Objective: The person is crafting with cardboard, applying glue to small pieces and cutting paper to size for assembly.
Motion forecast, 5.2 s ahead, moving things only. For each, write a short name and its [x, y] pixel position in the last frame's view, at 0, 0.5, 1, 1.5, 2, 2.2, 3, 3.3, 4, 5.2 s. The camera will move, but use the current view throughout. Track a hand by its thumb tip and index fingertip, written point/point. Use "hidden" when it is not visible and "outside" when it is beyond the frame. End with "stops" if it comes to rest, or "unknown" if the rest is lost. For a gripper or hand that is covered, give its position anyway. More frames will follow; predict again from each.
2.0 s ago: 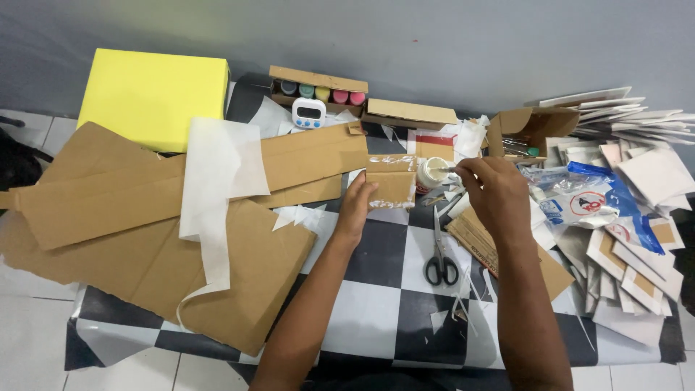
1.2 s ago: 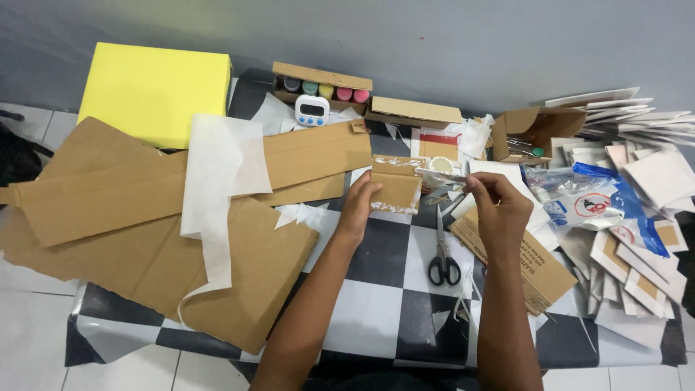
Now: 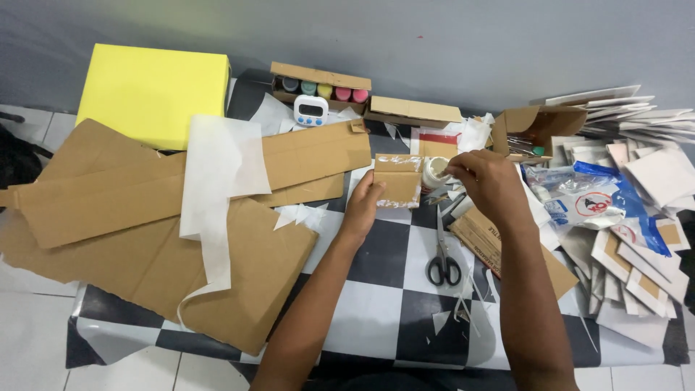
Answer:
small square cardboard piece: [397, 181] [398, 179] [396, 179] [390, 179] [385, 172] [379, 170] [372, 169] [379, 173] [383, 186] [387, 191]
thin glue spatula: [445, 173] [447, 168] [480, 164] [446, 202] [453, 211] [455, 214] [456, 216] [455, 217] [451, 217] [428, 221]
left hand: [387, 181]/[394, 169] [388, 180]/[395, 167] [384, 178]/[387, 164] [376, 179]/[376, 166] [384, 182]/[373, 167] [379, 182]/[363, 168] [345, 161]/[352, 165] [350, 163]/[358, 163] [379, 185]/[364, 166] [388, 190]/[376, 168]
right hand: [451, 170]/[448, 168] [458, 163]/[456, 160] [509, 161]/[508, 160] [475, 211]/[473, 207] [466, 227]/[467, 218] [467, 231]/[468, 223] [470, 231]/[470, 223] [469, 231]/[469, 223] [467, 231]/[467, 222] [449, 230]/[452, 223]

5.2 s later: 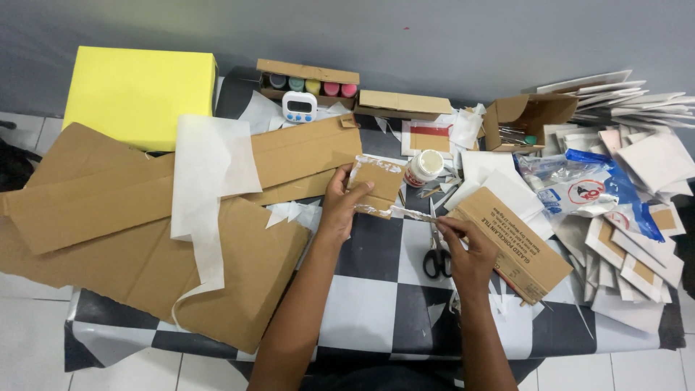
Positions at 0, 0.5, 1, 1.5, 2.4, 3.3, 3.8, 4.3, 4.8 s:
thin glue spatula: [416, 215] [415, 213] [413, 213] [407, 220] [415, 209] [418, 198] [418, 198] [413, 201] [420, 196]
right hand: [437, 224]/[440, 216] [438, 221]/[439, 218] [435, 218]/[435, 216] [427, 225]/[428, 222] [436, 219]/[439, 216] [438, 209]/[445, 203] [437, 207]/[442, 202] [432, 210]/[438, 205] [438, 207]/[445, 199]

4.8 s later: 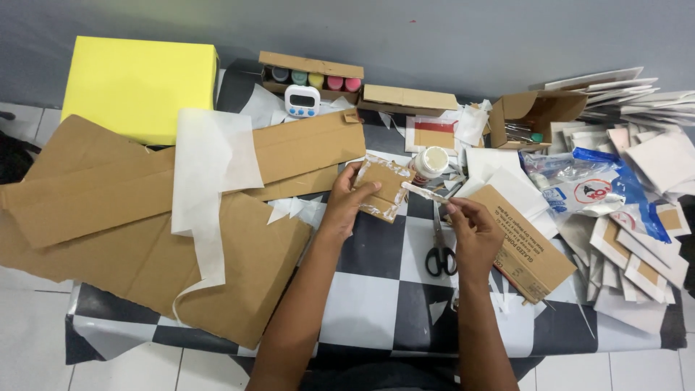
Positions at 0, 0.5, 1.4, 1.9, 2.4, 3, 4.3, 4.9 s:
thin glue spatula: [426, 193] [422, 194] [404, 186] [401, 186] [414, 184] [413, 179] [399, 198] [410, 195]
left hand: [383, 188]/[374, 165] [384, 188]/[375, 165] [373, 181]/[370, 163] [372, 182]/[368, 164] [371, 182]/[368, 164] [370, 181]/[365, 162] [371, 178]/[365, 160] [373, 184]/[369, 163]
right hand: [443, 205]/[451, 197] [442, 205]/[448, 198] [423, 198]/[428, 190] [418, 196]/[423, 188] [433, 197]/[439, 190] [429, 191]/[436, 184] [415, 207]/[420, 198] [430, 202]/[433, 196]

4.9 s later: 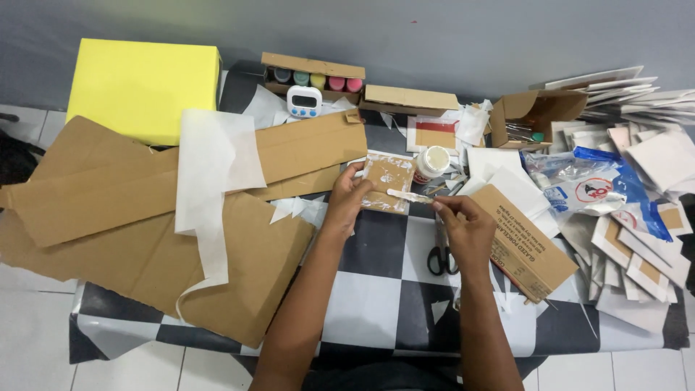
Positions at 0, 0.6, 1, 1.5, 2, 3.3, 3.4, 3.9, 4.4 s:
thin glue spatula: [412, 197] [437, 161] [441, 156] [465, 153] [417, 179] [397, 199] [402, 200] [413, 204] [404, 181]
right hand: [432, 203]/[435, 197] [446, 153]/[439, 155] [445, 150]/[443, 151] [493, 151]/[490, 146] [445, 186]/[441, 180] [420, 206]/[418, 206] [428, 208]/[425, 206] [436, 211]/[435, 211] [423, 190]/[423, 191]

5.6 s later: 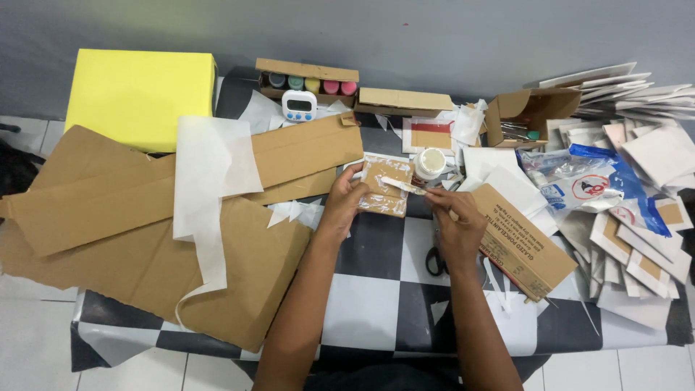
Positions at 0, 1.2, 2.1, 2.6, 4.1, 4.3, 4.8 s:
small square cardboard piece: [384, 187] [385, 188] [385, 190] [383, 191] [387, 220] stops
thin glue spatula: [405, 186] [415, 187] [426, 196] [446, 167] [442, 153] stops
translucent white paper sheet: [212, 176] [212, 176] [212, 176] [212, 176] [212, 176] [212, 176] [236, 187]
left hand: [370, 189]/[370, 165] [369, 189]/[369, 166] [367, 189]/[368, 164] [369, 190]/[366, 163] [360, 236]/[365, 220] [287, 210]/[293, 185] [269, 201]/[271, 172]
right hand: [429, 197]/[426, 196] [437, 199]/[435, 198] [450, 207]/[448, 206] [476, 176]/[471, 176] [430, 252]/[435, 226] [429, 252]/[434, 227] [424, 252]/[435, 227]

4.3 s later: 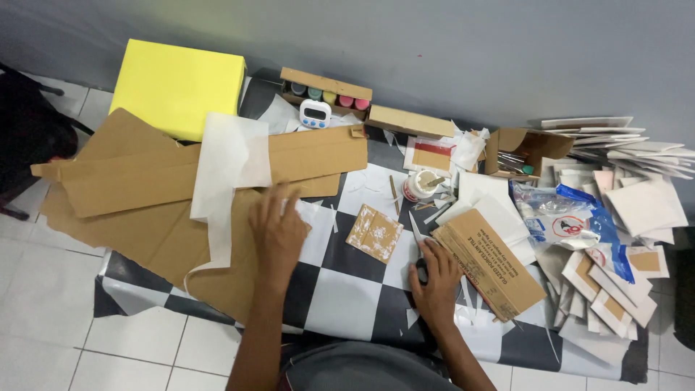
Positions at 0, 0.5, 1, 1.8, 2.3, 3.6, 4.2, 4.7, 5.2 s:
translucent white paper sheet: [230, 169] [250, 183] [353, 249] [353, 260] [331, 260] [345, 243] [347, 236] stops
left hand: [290, 211]/[298, 190] [277, 200]/[281, 175] [394, 305]/[393, 278] [325, 256]/[322, 251] [291, 253]/[283, 248] [304, 219]/[300, 224] [309, 211]/[305, 217] stops
right hand: [412, 265]/[420, 244] [407, 265]/[421, 245] [388, 248]/[385, 245] [389, 256]/[386, 250] [364, 273]/[372, 263] [403, 237]/[404, 236] [407, 231]/[407, 231] stops

